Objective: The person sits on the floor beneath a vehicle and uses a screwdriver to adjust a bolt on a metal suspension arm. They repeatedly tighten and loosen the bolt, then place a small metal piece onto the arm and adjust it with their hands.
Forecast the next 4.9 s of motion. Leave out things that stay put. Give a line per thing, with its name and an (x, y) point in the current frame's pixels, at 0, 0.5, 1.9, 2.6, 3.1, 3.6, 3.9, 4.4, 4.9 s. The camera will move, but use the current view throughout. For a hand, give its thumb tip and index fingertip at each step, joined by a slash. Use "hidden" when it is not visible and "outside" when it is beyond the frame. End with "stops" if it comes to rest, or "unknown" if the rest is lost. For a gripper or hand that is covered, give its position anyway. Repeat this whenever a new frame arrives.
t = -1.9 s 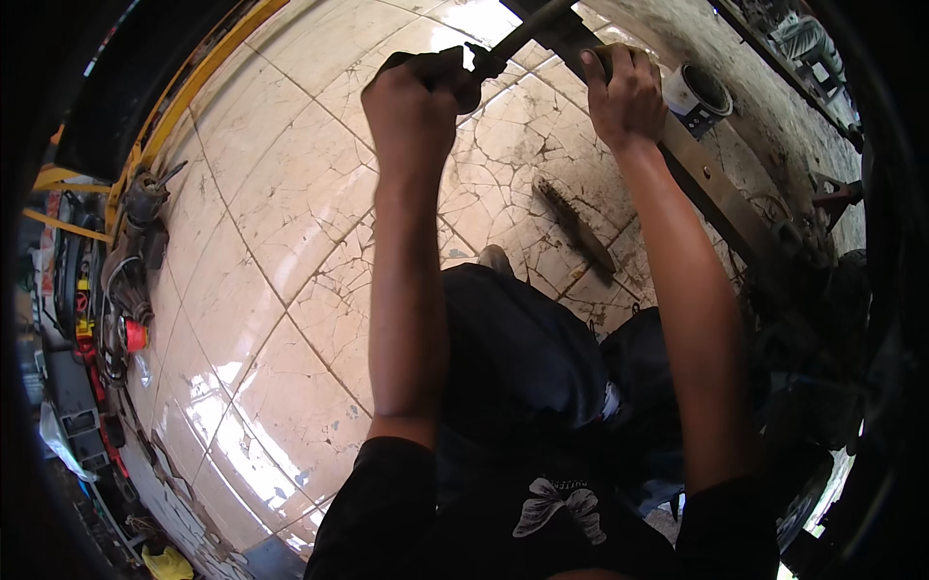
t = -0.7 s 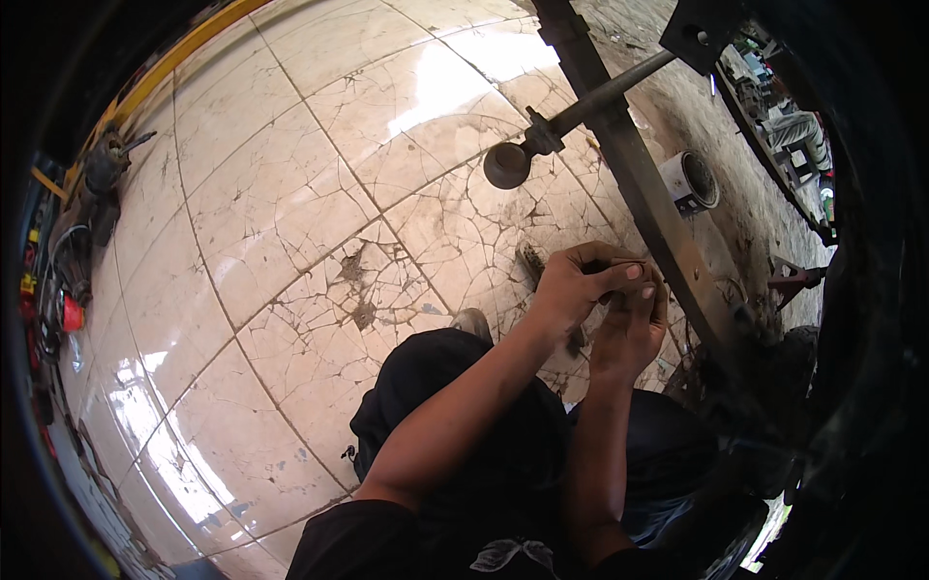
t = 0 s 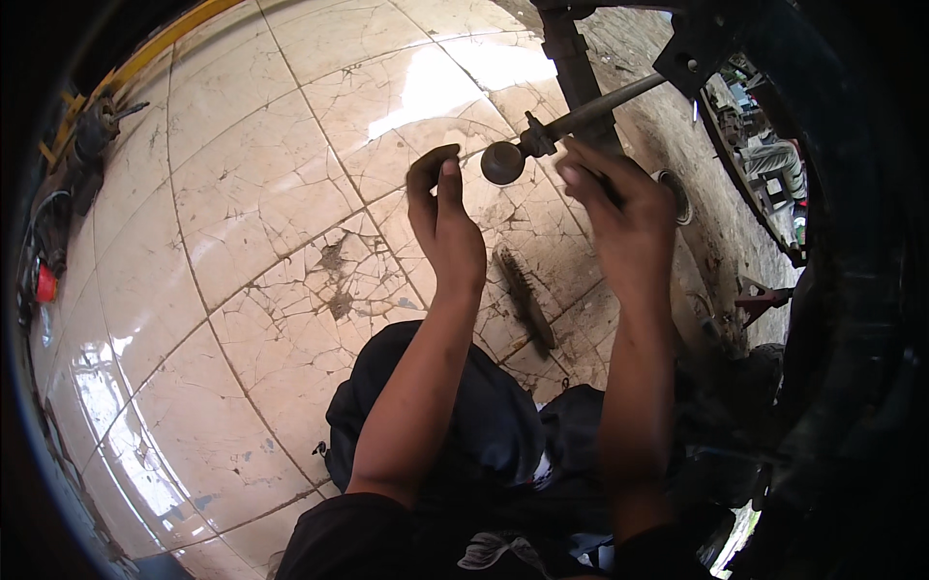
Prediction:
small piece of brown sandpaper: (575, 162) (525, 146) (521, 150) (522, 139) (520, 145) (513, 136) (517, 133) (517, 147) (524, 132)
left hand: (442, 161)/(455, 149) (476, 145)/(509, 140) (476, 149)/(497, 139) (435, 143)/(500, 137) (436, 144)/(496, 139) (430, 145)/(492, 141) (427, 148)/(491, 143) (433, 159)/(480, 156) (457, 162)/(489, 162)
right hand: (567, 170)/(571, 147) (527, 152)/(528, 143) (521, 147)/(525, 142) (518, 139)/(522, 137) (516, 148)/(524, 140) (505, 138)/(511, 135) (508, 142)/(519, 139) (503, 152)/(520, 141) (506, 139)/(520, 126)

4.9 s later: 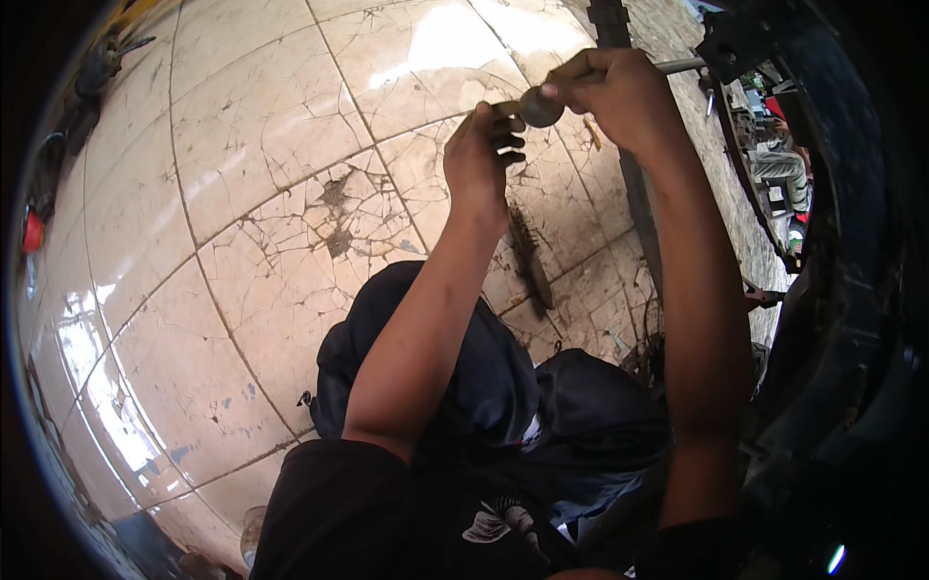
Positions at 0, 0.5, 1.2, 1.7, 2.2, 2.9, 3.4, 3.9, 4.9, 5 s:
metal tie rod with ball joint end: (539, 106) (531, 106) (535, 104) (529, 105) (538, 104) (536, 106) (530, 111) (528, 110) (519, 112) (519, 111)
left hand: (481, 101)/(512, 107) (469, 101)/(501, 101) (462, 95)/(491, 95) (464, 100)/(496, 101) (462, 96)/(495, 95) (481, 113)/(505, 105) (493, 121)/(507, 113) (518, 117)/(513, 104) (491, 76)/(520, 101) (485, 82)/(511, 97)
right hand: (536, 84)/(549, 75) (529, 92)/(548, 85) (537, 94)/(552, 90) (539, 99)/(554, 89) (539, 84)/(548, 81) (599, 145)/(606, 138) (525, 296)/(531, 287) (524, 289)/(525, 283) (530, 289)/(530, 282) (530, 288)/(532, 280)

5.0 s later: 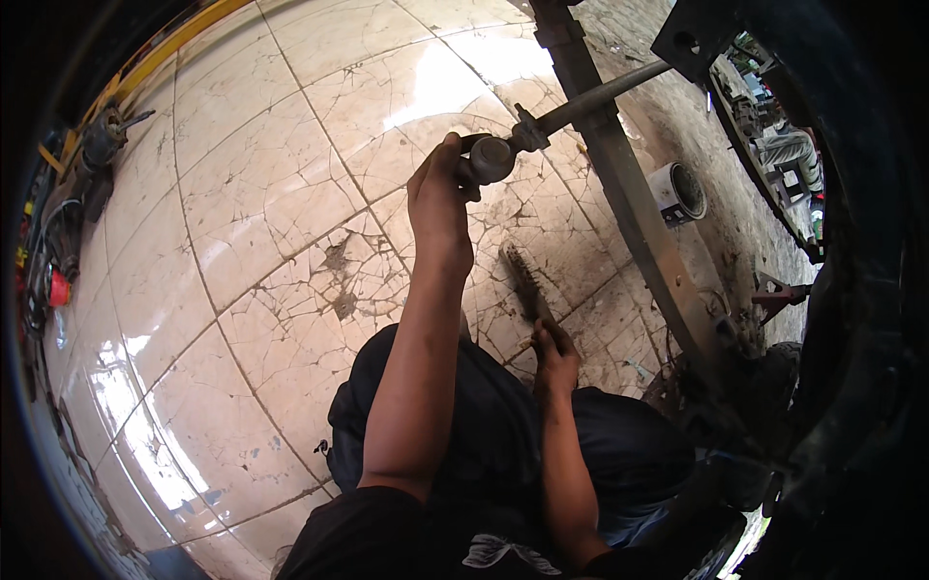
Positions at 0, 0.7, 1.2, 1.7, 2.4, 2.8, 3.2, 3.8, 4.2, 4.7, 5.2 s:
small piece of brown sandpaper: hidden (495, 141) (499, 122) (502, 138) (508, 143) (502, 134) (540, 121) (502, 129) (519, 138) (501, 130) (517, 136)
left hand: (450, 137)/(482, 145) (464, 129)/(503, 127) (465, 122)/(514, 128) (462, 126)/(511, 131) (463, 128)/(511, 133) (464, 130)/(505, 133) (461, 129)/(507, 132) (461, 129)/(506, 132) (473, 132)/(506, 134) stops
right hand: (541, 329)/(543, 320) (499, 148)/(499, 130) (498, 131)/(503, 122) (494, 138)/(497, 128) (494, 142)/(503, 132) (495, 142)/(500, 133) (525, 134)/(528, 108) (494, 138)/(500, 132) (505, 142)/(514, 137) (493, 140)/(505, 135) (497, 143)/(510, 133)

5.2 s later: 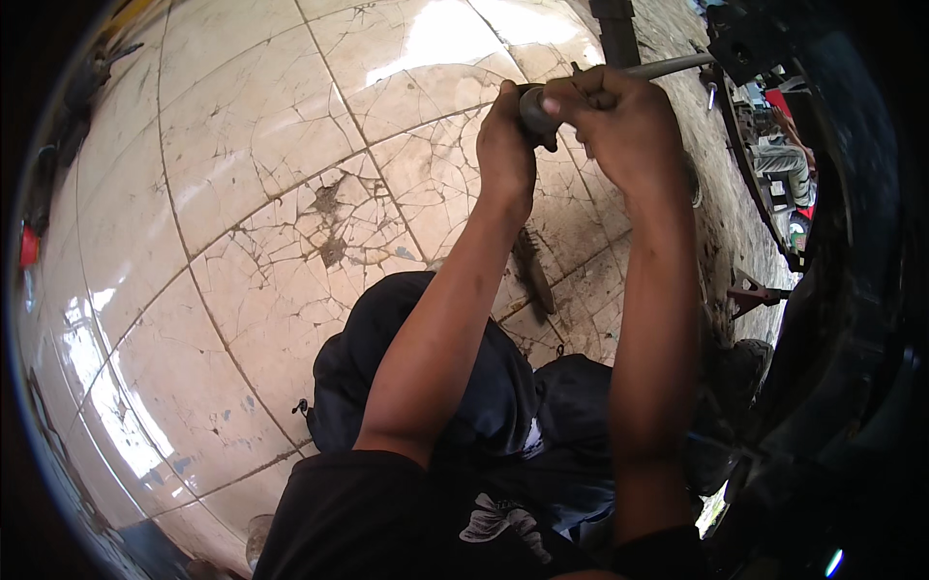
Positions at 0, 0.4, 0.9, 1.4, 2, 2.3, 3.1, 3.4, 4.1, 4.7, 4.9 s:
small piece of brown sandpaper: (559, 93) (543, 74) (553, 90) (549, 79) (562, 94) (559, 94) (567, 91) (560, 96) (558, 94) (540, 73) (564, 95)
left hand: (502, 81)/(544, 93) (495, 81)/(544, 94) (495, 83)/(543, 95) (497, 84)/(544, 94) (501, 93)/(536, 93) (516, 102)/(531, 96) (521, 105)/(532, 93) (502, 102)/(528, 91) (507, 109)/(528, 95) (511, 107)/(522, 94) (524, 110)/(521, 96)

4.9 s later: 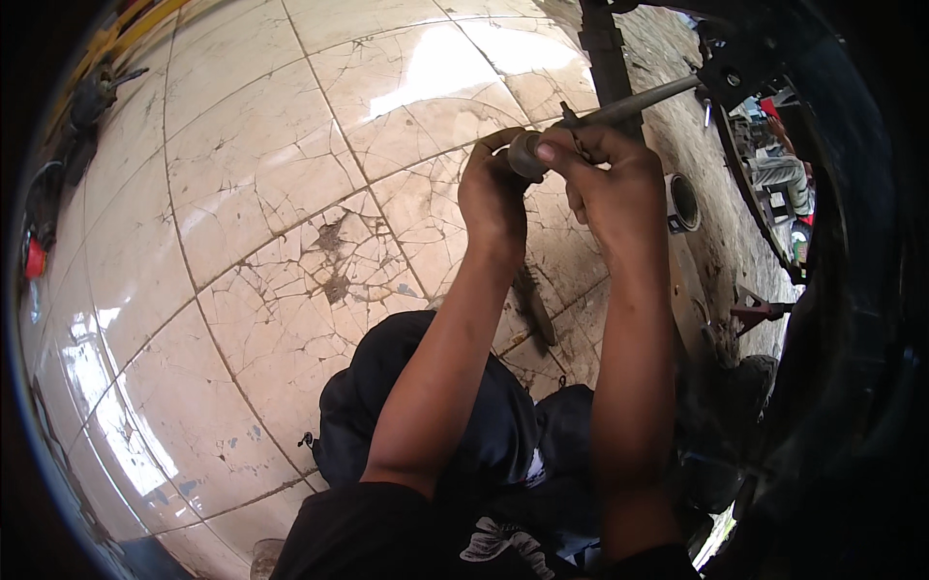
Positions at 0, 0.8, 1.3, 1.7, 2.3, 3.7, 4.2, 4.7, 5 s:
small piece of brown sandpaper: (556, 138) (535, 123) (554, 147) (558, 147) (537, 137) (540, 126) (539, 108) (550, 136) (546, 139)
left hand: (519, 151)/(517, 136) (520, 152)/(516, 143) (497, 153)/(511, 133) (502, 160)/(512, 133) (495, 152)/(509, 138) (492, 153)/(497, 131) (519, 152)/(505, 132) (496, 154)/(500, 133) (504, 157)/(499, 134)
right hand: (535, 143)/(544, 139) (528, 141)/(535, 139) (532, 147)/(543, 146) (536, 153)/(546, 147) (517, 138)/(531, 138) (523, 139)/(533, 132) (527, 132)/(539, 121) (527, 147)/(540, 140) (522, 142)/(536, 134)

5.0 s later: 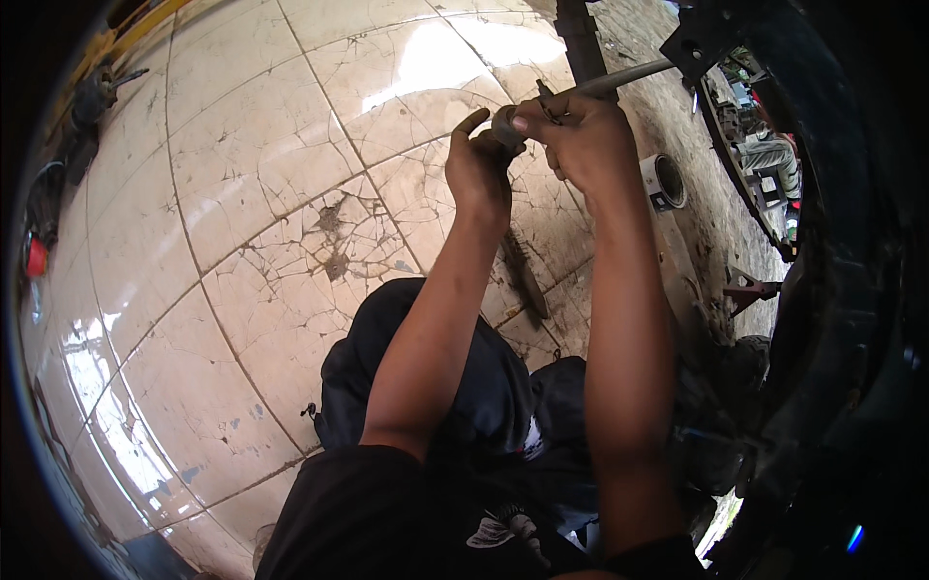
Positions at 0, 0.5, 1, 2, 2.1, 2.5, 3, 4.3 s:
wooden-handled wire brush: (524, 277) (524, 277) (513, 253) (621, 228) (616, 155) (545, 98) (498, 75) (535, 256)
small piece of brown sandpaper: (530, 112) (564, 231) hidden hidden hidden hidden hidden hidden
left hand: (493, 133)/(488, 113) (533, 204)/(543, 209) (557, 221)/(568, 215) (522, 153)/(490, 115) (533, 153)/(500, 115) (529, 137)/(522, 119) (529, 134)/(524, 120) (490, 201)/(495, 191)
right hand: (507, 115)/(521, 109) (560, 225)/(565, 222) (533, 298)/(548, 282) (616, 290)/(630, 253) (616, 238)/(633, 188) (571, 160)/(565, 106) (524, 131)/(524, 92) (522, 275)/(539, 257)

